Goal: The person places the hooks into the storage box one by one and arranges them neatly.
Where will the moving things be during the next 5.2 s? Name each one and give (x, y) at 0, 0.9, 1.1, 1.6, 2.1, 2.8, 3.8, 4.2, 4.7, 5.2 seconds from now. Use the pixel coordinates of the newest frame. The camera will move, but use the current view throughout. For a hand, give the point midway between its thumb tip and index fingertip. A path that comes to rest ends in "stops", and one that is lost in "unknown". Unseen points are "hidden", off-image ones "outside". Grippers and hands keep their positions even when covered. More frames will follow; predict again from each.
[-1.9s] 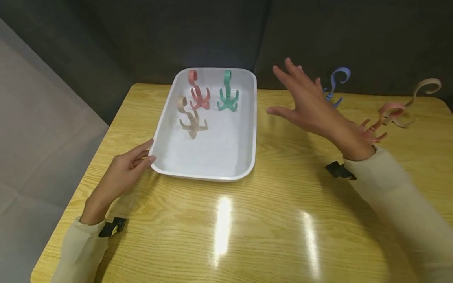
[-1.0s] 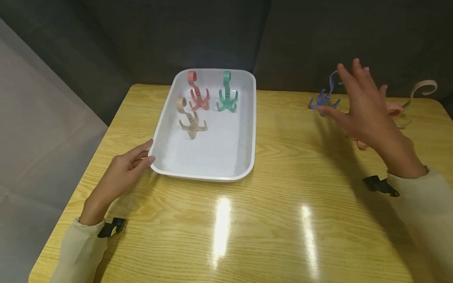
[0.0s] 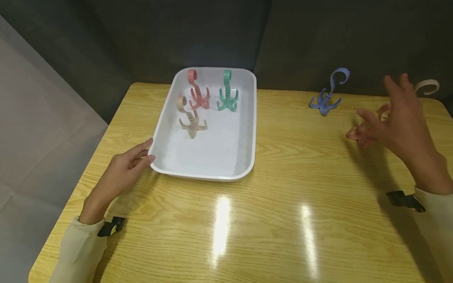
pink plastic hook: (369, 132) (369, 132) (369, 132) (374, 128) (374, 127) (372, 127) (360, 123) (350, 121) (337, 117) (327, 113)
right hand: (377, 95) (385, 105) (386, 106) (389, 105) (391, 105) (391, 103) (377, 101) (366, 100) (355, 95) (346, 91)

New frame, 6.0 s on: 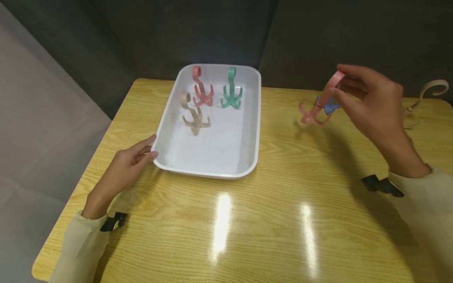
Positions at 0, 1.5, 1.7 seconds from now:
pink plastic hook: (321, 101) (272, 95) (265, 96)
right hand: (339, 80) (282, 74) (275, 75)

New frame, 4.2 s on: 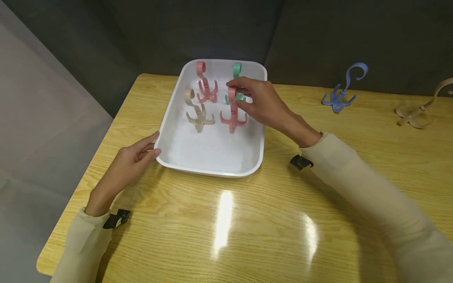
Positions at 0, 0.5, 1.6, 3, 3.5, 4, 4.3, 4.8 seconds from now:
right hand: (237, 97) (238, 99) (241, 100) (259, 87) (274, 85) (290, 85) (299, 83) (314, 78)

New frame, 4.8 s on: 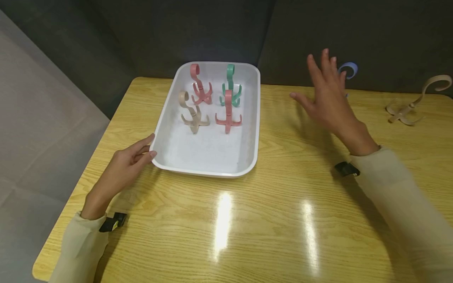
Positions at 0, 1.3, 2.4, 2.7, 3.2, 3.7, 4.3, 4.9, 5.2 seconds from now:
blue plastic hook: (346, 77) (346, 77) (346, 77) (330, 95) (333, 92) (333, 91) (329, 91) (320, 91) (313, 90)
right hand: (306, 78) (335, 70) (339, 74) (340, 74) (343, 72) (345, 71) (341, 72) (334, 71) (330, 70)

